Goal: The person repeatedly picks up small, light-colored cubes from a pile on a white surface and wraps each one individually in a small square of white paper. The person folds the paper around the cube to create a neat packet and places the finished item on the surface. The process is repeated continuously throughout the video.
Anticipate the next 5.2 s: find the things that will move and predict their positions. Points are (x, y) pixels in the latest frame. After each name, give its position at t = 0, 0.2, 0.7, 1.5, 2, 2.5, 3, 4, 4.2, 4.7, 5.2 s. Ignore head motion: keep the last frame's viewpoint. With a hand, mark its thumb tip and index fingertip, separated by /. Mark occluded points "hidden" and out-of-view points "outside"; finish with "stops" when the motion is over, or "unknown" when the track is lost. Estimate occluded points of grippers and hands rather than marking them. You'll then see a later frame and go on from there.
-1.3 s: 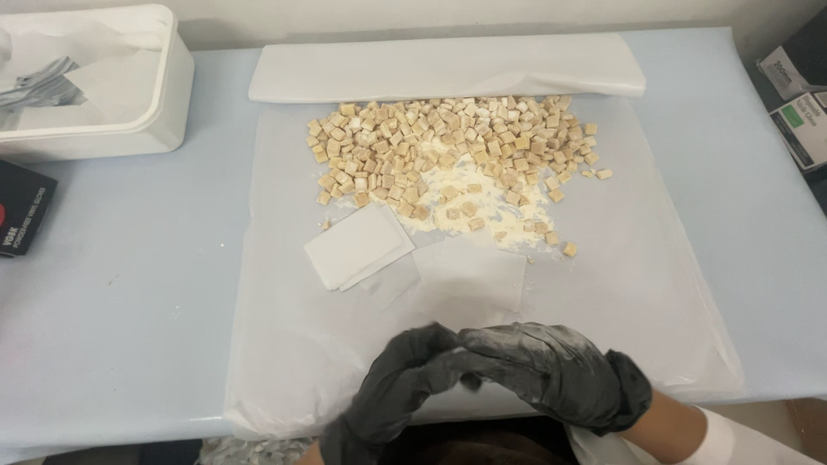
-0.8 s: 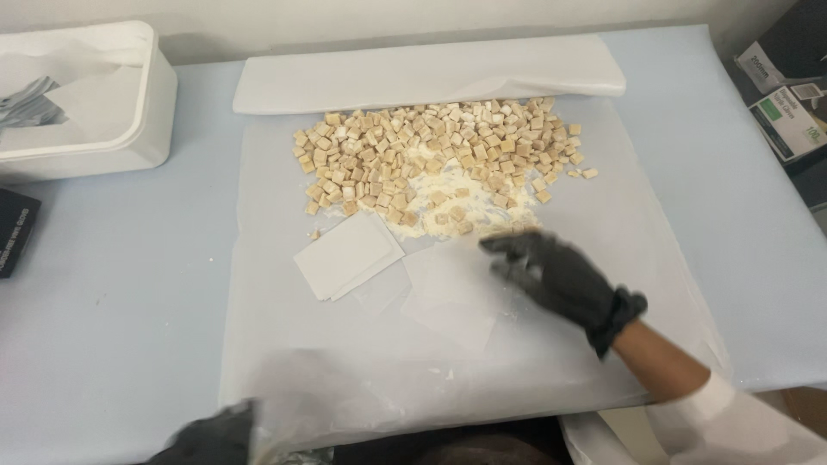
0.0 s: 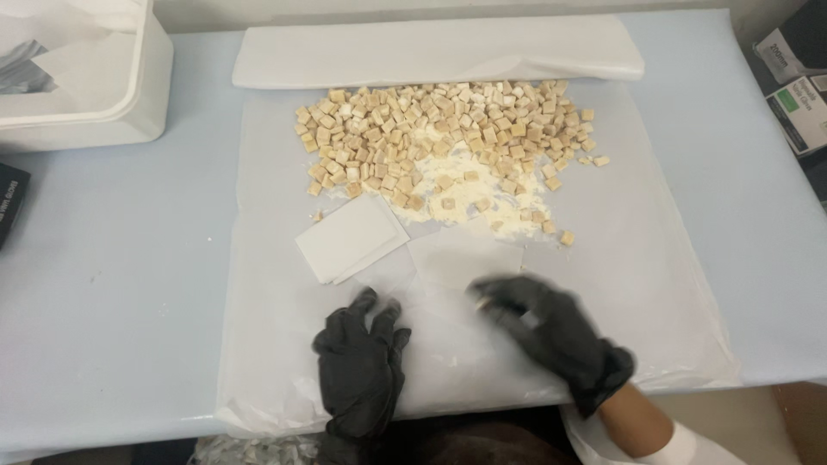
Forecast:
small beige cube: (482, 304) (451, 332) (440, 328) (448, 344) (454, 356) hidden hidden hidden hidden hidden hidden
small beige cube: hidden hidden hidden hidden hidden hidden hidden (443, 346) (444, 338) (447, 316) (451, 334)
translucent white wrapping paper: (420, 323) (428, 329) (439, 334) (468, 300) (456, 356) hidden hidden hidden hidden hidden hidden
translucent white wrapping paper: hidden hidden hidden hidden hidden hidden (445, 270) (440, 343) (441, 338) (452, 318) (472, 355)
left hand: (404, 336)/(397, 311) (394, 342)/(405, 312) (412, 324)/(410, 311) (427, 316)/(442, 285) (431, 359)/(453, 363) (356, 376)/(342, 361) (435, 302)/(435, 255) (406, 358)/(418, 337) (417, 329)/(416, 319) (420, 324)/(430, 296) (440, 349)/(459, 327)
right hand: (487, 311)/(478, 290) (452, 348)/(435, 320) (449, 334)/(434, 312) (497, 300)/(485, 294) (475, 363)/(455, 333) (468, 322)/(454, 296) (494, 203)/(492, 188) (458, 346)/(443, 328) (455, 339)/(443, 326) (472, 320)/(491, 322) (489, 358)/(473, 370)

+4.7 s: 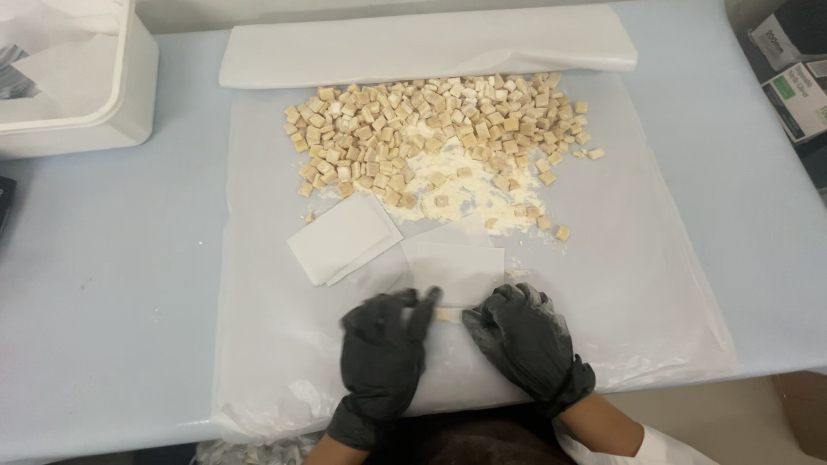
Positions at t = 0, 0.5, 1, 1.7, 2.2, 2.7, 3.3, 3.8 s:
small beige cube: (445, 314) (449, 331) (454, 353) hidden hidden hidden hidden hidden
small beige cube: hidden hidden hidden hidden hidden (439, 330) (437, 310) (447, 308)
translucent white wrapping paper: (450, 315) (470, 353) (454, 354) hidden hidden hidden hidden hidden
translucent white wrapping paper: hidden hidden hidden (420, 282) (421, 324) (439, 326) (438, 310) (465, 308)
left hand: (418, 322)/(426, 294) (438, 348)/(456, 325) (435, 374)/(441, 355) (414, 331)/(416, 280) (395, 337)/(389, 312) (404, 330)/(407, 319) (413, 312)/(399, 301) (430, 318)/(443, 289)
right hand: (470, 317)/(489, 318) (486, 355)/(471, 368) (481, 349)/(454, 326) (496, 182)/(494, 166) (467, 323)/(460, 306) (458, 321)/(445, 306) (457, 316)/(472, 307) (505, 291)/(492, 277)

